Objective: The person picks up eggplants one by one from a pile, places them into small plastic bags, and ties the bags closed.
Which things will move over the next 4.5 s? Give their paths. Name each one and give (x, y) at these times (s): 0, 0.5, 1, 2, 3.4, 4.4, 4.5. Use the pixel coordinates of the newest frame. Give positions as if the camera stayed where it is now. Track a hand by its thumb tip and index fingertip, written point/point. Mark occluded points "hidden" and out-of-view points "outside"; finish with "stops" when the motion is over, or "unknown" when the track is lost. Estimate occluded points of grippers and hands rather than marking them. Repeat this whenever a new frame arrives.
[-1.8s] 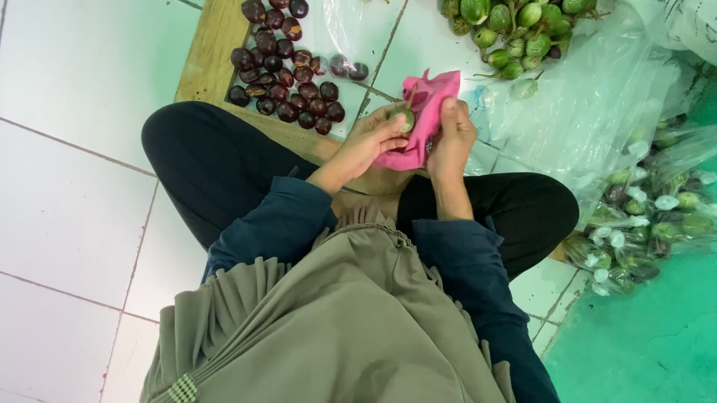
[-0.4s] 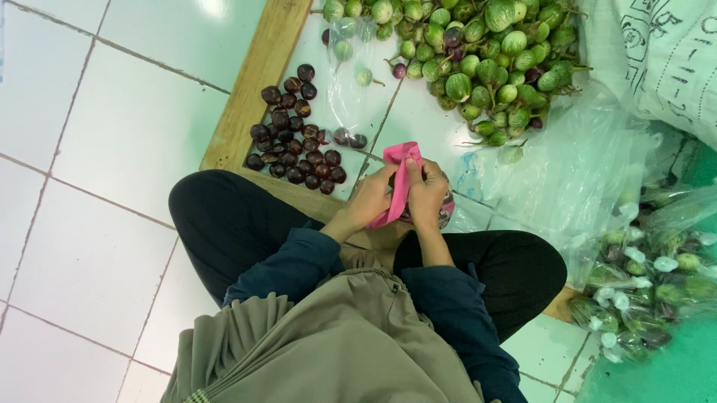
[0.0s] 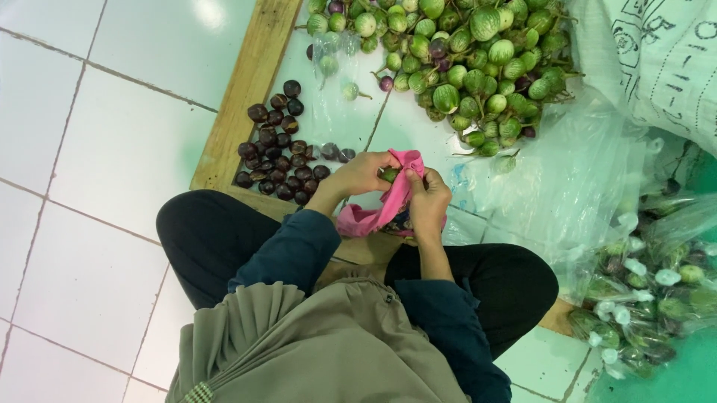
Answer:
pink patterned cloth: (392, 199) (392, 197) (392, 202) (409, 212) (394, 225) (351, 208) (352, 209)
small clear plastic bag with dark fruits: (335, 106) (341, 107) (341, 106) (352, 174) (366, 183) (356, 172) (359, 172)
round green eggplant: (388, 175) (385, 176) (386, 181) (402, 180) (400, 187) hidden hidden
left hand: (395, 184)/(401, 167) (340, 51)/(329, 25) (336, 63)/(317, 33) (346, 173)/(347, 170) (328, 184)/(328, 180) (346, 199)/(321, 152) (343, 196)/(310, 144)
right hand: (410, 171)/(409, 176) (408, 175)/(410, 172) (410, 183)/(412, 177) (426, 192)/(425, 193) (419, 209)/(422, 217) (350, 187)/(352, 178) (357, 188)/(359, 177)

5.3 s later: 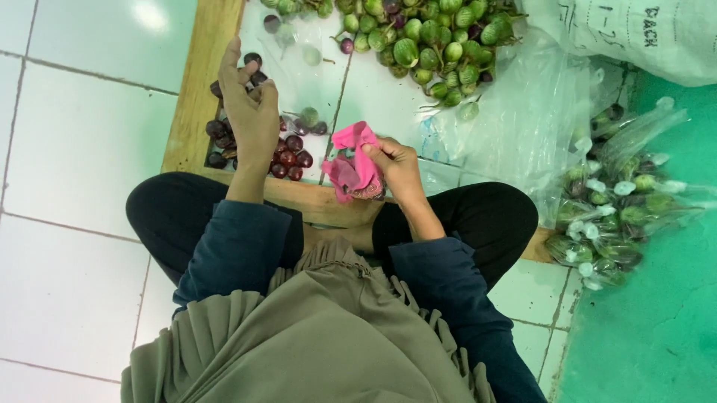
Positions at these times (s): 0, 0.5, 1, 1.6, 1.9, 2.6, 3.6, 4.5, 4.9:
pink patterned cloth: (354, 165) (397, 158) (337, 151) (346, 150) (394, 150) (364, 157) (365, 158) (379, 166) (379, 165)
small clear plastic bag with dark fruits: (298, 84) (318, 84) stops
round green eggplant: (308, 116) (322, 93) stops
round green striped eggplant: (467, 111) (467, 111) (457, 112) (459, 98) (452, 82) hidden hidden (369, 170) (369, 170)
left hand: (267, 80)/(239, 43) (444, 90)/(455, 86) (450, 103)/(460, 101) (453, 118)/(460, 105) (457, 87)/(456, 69) (363, 151)/(364, 146) (375, 177)/(378, 139) (376, 175)/(374, 136) (373, 177)/(371, 138)
right hand: (368, 146)/(365, 149) (374, 177)/(377, 187) (375, 175)/(374, 174) (378, 165)/(374, 165) (368, 162)/(364, 162) (365, 152)/(359, 140) (376, 146)/(374, 159) stops

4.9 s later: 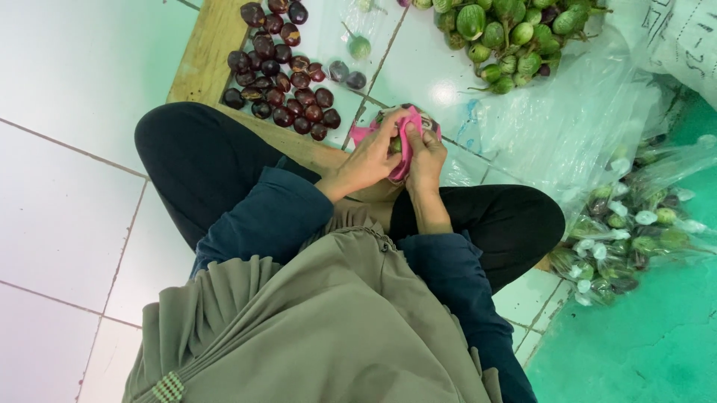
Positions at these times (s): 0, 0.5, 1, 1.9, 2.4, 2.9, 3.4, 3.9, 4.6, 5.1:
round green striped eggplant: (395, 146) (407, 155) hidden hidden hidden hidden hidden (392, 128) hidden hidden
left hand: (398, 154)/(409, 111) (412, 166)/(419, 125) (407, 129)/(408, 115) (401, 123)/(404, 106) (395, 119)/(401, 109) (390, 121)/(398, 121) (397, 116)/(400, 110) (396, 119)/(402, 115) (397, 134)/(403, 131) (413, 128)/(402, 135)
right hand: (409, 124)/(405, 135) (429, 116)/(422, 125) (414, 122)/(405, 114) (405, 128)/(405, 113) (398, 130)/(409, 110) (403, 129)/(402, 120) (403, 127)/(404, 110) (421, 126)/(415, 109) (401, 122)/(397, 124) (426, 111)/(417, 113)

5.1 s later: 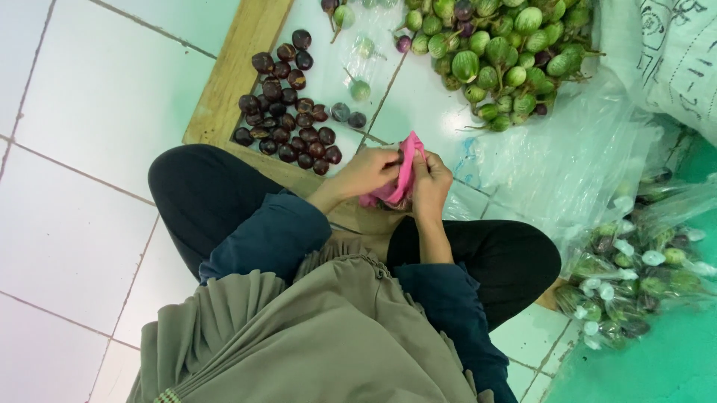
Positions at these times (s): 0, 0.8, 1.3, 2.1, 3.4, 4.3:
pink patterned cloth: (401, 174) (415, 175) (423, 169) (415, 167) (410, 173) (410, 173)
small clear plastic bag with dark fruits: (357, 76) (361, 68) (404, 142) (381, 146) (366, 130) (365, 138)
left hand: (403, 168)/(394, 174) (365, 11)/(372, 3) (397, 139)/(406, 141) (373, 130)/(371, 130) (356, 157)/(358, 116) (369, 159)/(363, 145)
right hand: (416, 152)/(408, 153) (472, 150)/(464, 152) (480, 160)/(470, 153) (445, 150)/(444, 140) (363, 133)/(368, 135) (352, 124)/(361, 122)

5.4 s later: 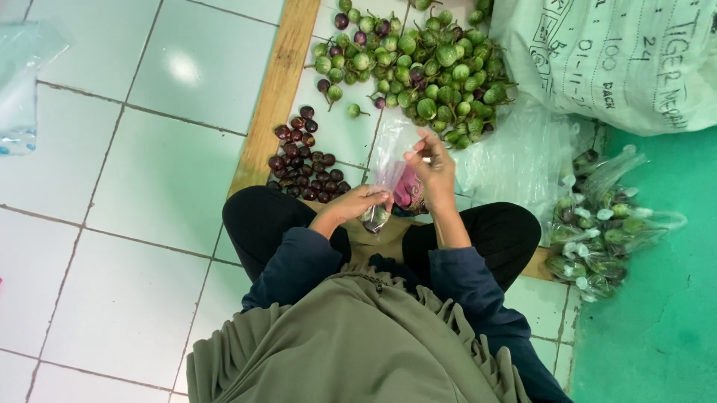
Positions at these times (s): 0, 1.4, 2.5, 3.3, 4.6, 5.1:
small clear plastic bag with dark fruits: (385, 179) (420, 181) (425, 193) (417, 204) (410, 203) (399, 207)
left hand: (392, 195)/(395, 204) (427, 197)/(426, 207) (422, 195)/(418, 230) (409, 212)/(408, 226) (410, 219)/(396, 229) (392, 214)/(381, 222)
right hand: (405, 152)/(417, 139) (462, 143)/(464, 143) (461, 140)/(463, 142) (456, 166)/(454, 170) (425, 177)/(428, 184) (413, 203)/(397, 187)

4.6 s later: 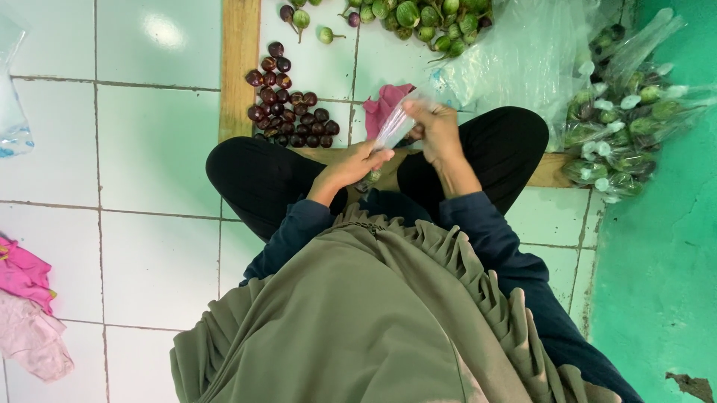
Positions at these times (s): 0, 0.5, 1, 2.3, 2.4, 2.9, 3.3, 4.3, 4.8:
small clear plastic bag with dark fruits: (390, 134) (380, 141) (372, 147) (371, 159) (371, 159) (371, 157) (371, 155) (382, 150) (513, 99)
left hand: (392, 152)/(381, 165) (380, 150)/(371, 160) (370, 133)/(376, 142) (370, 152)/(369, 149) (372, 155)/(371, 151) (368, 150)/(369, 148) (365, 152)/(366, 148) (381, 147)/(379, 141) (514, 102)/(519, 87)
right hand: (400, 102)/(405, 110) (390, 134)/(368, 120) (383, 131)/(392, 150) (372, 153)/(368, 149) (373, 156)/(369, 151) (375, 151)/(369, 143) (377, 150)/(369, 135) (385, 146)/(383, 140) (512, 99)/(517, 85)

